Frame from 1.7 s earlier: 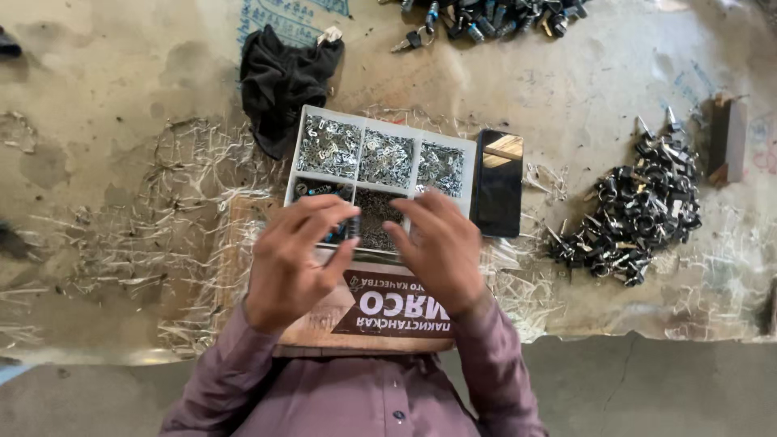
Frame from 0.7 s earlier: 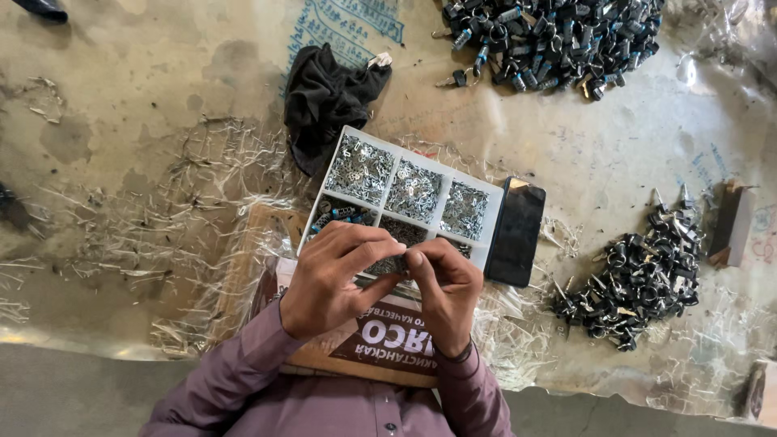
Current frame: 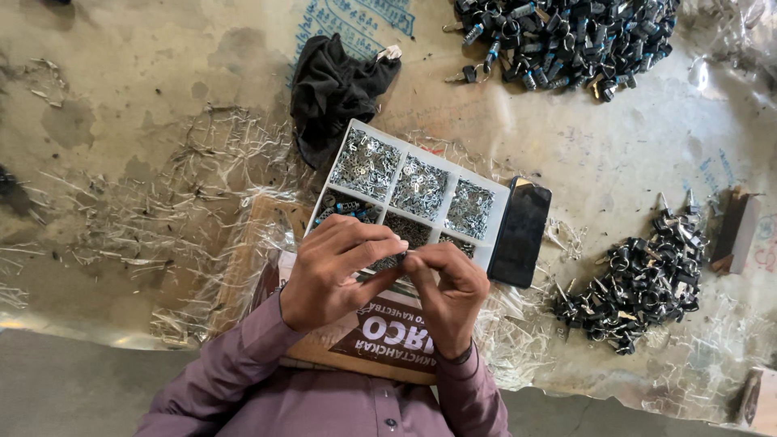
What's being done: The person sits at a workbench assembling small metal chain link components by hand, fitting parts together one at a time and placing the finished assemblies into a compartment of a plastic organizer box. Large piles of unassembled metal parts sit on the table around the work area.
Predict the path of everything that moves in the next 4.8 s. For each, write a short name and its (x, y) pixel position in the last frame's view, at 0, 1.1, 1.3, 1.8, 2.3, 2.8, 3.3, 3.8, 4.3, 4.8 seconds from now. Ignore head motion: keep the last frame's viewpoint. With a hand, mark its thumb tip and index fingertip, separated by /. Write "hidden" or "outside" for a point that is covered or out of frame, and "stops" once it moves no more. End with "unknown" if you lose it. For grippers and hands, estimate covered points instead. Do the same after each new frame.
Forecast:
small metal lock cylinder with blue cap: (402, 260) (395, 245) (400, 249) (400, 252) (398, 250) (390, 247) (383, 243) stops
left hand: (397, 270)/(399, 246) (385, 257)/(393, 228) (389, 260)/(400, 232) (388, 259)/(403, 236) (391, 261)/(401, 235) (386, 261)/(399, 235) (381, 252)/(384, 223) (382, 257)/(381, 225) stops
right hand: (413, 258)/(414, 257) (410, 250)/(409, 247) (413, 246)/(413, 245) (409, 251)/(411, 245) (407, 252)/(405, 247) (402, 254)/(405, 249) (397, 233)/(399, 227) (414, 229)/(416, 226) (402, 247)/(399, 248) (400, 230)/(408, 219)

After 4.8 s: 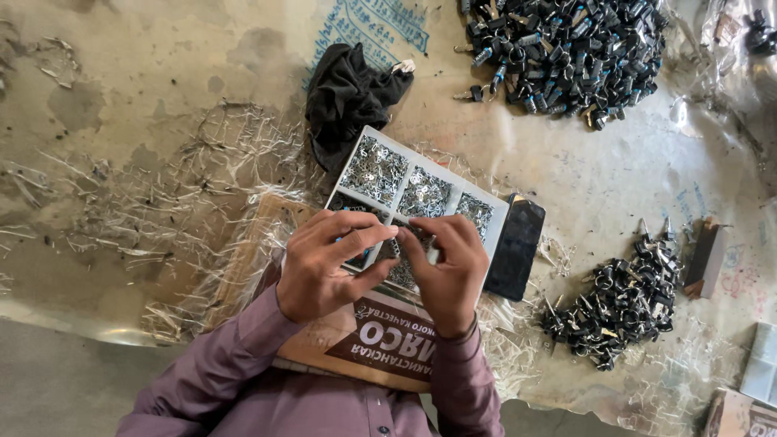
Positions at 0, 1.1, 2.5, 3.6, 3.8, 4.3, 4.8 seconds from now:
right hand: (406, 236)/(415, 226) (406, 250)/(408, 254) (398, 237)/(402, 234) (404, 257)/(406, 246) (401, 258)/(406, 249) outside outside

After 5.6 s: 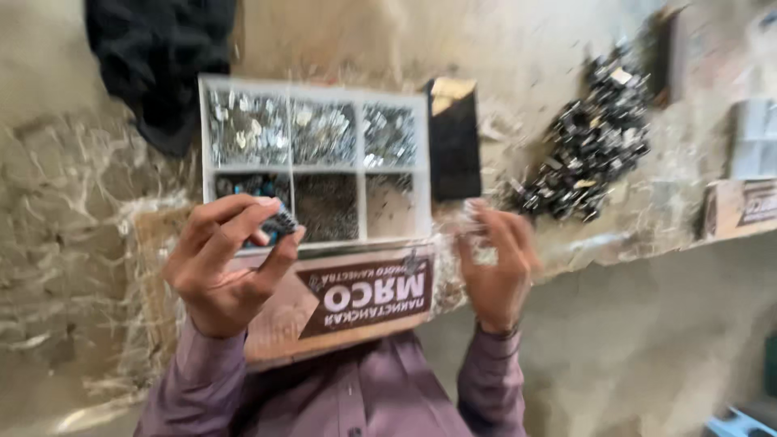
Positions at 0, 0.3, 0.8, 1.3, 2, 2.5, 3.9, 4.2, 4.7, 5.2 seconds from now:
small metal lock cylinder with blue cap: (280, 225) (285, 216) (284, 219) (340, 346) (372, 365) (308, 359) (333, 369) (293, 382) (253, 378) (360, 367)
key set with black plastic heads: hidden (529, 201) (515, 242) (474, 244) (462, 228) stops
left hand: (292, 231)/(268, 205) (293, 226)/(271, 198) (291, 229)/(266, 206) (347, 354)/(325, 334) (371, 373)/(364, 354) (314, 364)/(296, 351) (337, 381)/(328, 358) (297, 391)/(275, 373) (265, 385)/(234, 372) (363, 381)/(353, 355)
right hand: (459, 235)/(477, 208) (520, 207)/(537, 189) (523, 252)/(526, 236) (475, 236)/(476, 226) (408, 327)/(410, 309) (329, 352)/(337, 298) (353, 355)/(349, 341) (306, 354)/(295, 331) (311, 365)/(297, 352) (390, 350)/(391, 345)

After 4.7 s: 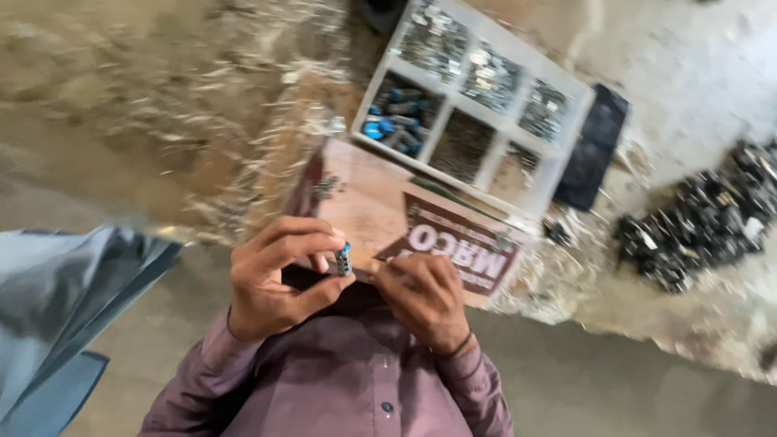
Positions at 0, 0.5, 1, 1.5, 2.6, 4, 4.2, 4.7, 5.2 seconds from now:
small metal lock cylinder with blue cap: (344, 259) (439, 299) (451, 291) (434, 273) (456, 270) (461, 280) (462, 281) (458, 286) (452, 281)
left hand: (346, 273)/(336, 241) (432, 315)/(442, 282) (438, 310)/(453, 271) (424, 289)/(435, 252) (442, 287)/(458, 248) (451, 292)/(467, 262) (452, 295)/(468, 264) (443, 301)/(462, 267) (433, 294)/(454, 263)
right hand: (376, 285)/(376, 262) (463, 302)/(466, 298) (458, 292)/(467, 286) (439, 283)/(453, 267) (466, 274)/(485, 274) (434, 303)/(453, 274) (454, 317)/(463, 309) (457, 294)/(464, 289) (447, 291)/(453, 269)

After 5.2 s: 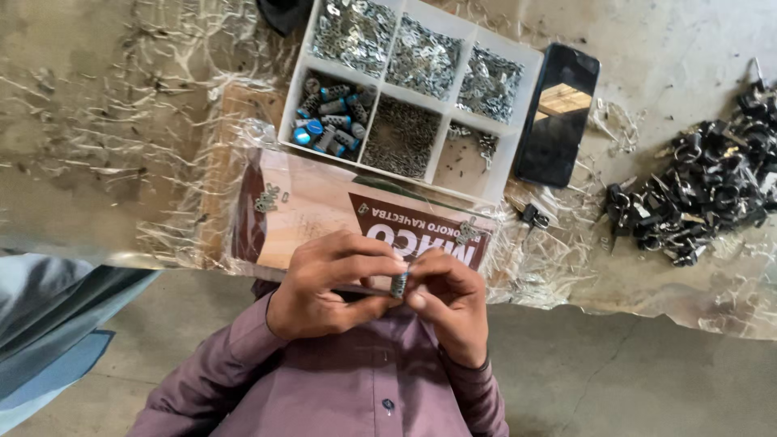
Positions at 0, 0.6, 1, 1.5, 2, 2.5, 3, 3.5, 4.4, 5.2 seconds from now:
small metal lock cylinder with blue cap: (399, 283) (340, 247) (370, 261) (395, 280) (393, 283) (391, 283) (230, 243) (313, 262) (365, 288) (410, 262)
left hand: (385, 298)/(396, 265) (341, 259)/(331, 228) (368, 275)/(366, 242) (382, 297)/(390, 263) (383, 296)/(392, 266) (385, 297)/(392, 266) (244, 258)/(212, 227) (313, 276)/(299, 245) (359, 307)/(362, 272) (401, 270)/(411, 251)
right hand: (407, 291)/(412, 268) (364, 283)/(394, 238) (383, 309)/(383, 299) (418, 289)/(434, 279) (403, 293)/(410, 286) (407, 295)/(418, 274) (302, 271)/(304, 226) (353, 308)/(345, 294) (388, 287)/(392, 264) (528, 222)/(549, 219)

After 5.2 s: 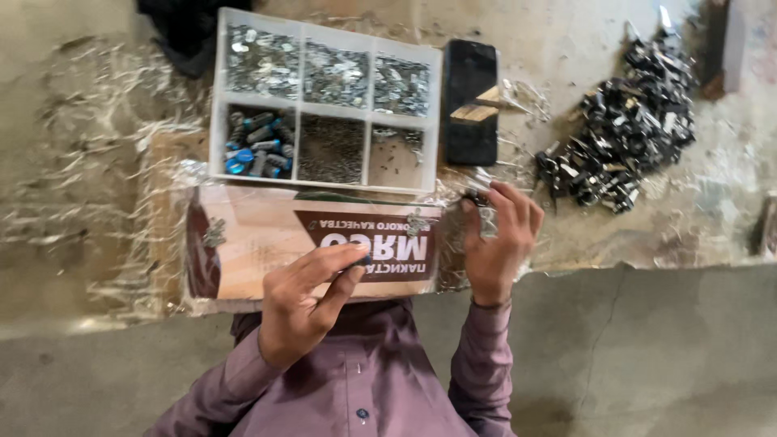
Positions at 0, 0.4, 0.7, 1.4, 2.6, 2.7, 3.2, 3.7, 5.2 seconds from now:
key set with black plastic heads: (477, 195) (415, 247) (413, 257) (375, 263) hidden hidden hidden hidden hidden
key set with black plastic heads: hidden hidden hidden hidden hidden hidden (583, 179) (500, 209) (530, 199)
left hand: (355, 271)/(359, 250) (368, 274)/(370, 250) (361, 274)/(364, 252) (351, 286)/(343, 259) (262, 217)/(248, 210) (260, 217)/(246, 213) (261, 210)/(249, 207) (241, 165)/(247, 148) (365, 245)/(368, 204)
right hand: (468, 202)/(486, 195) (417, 254)/(427, 242) (416, 264)/(424, 250) (375, 266)/(377, 255) (582, 112)/(615, 99) (583, 104)/(605, 97) (591, 196)/(583, 181) (495, 192)/(503, 183) (371, 227)/(374, 206)

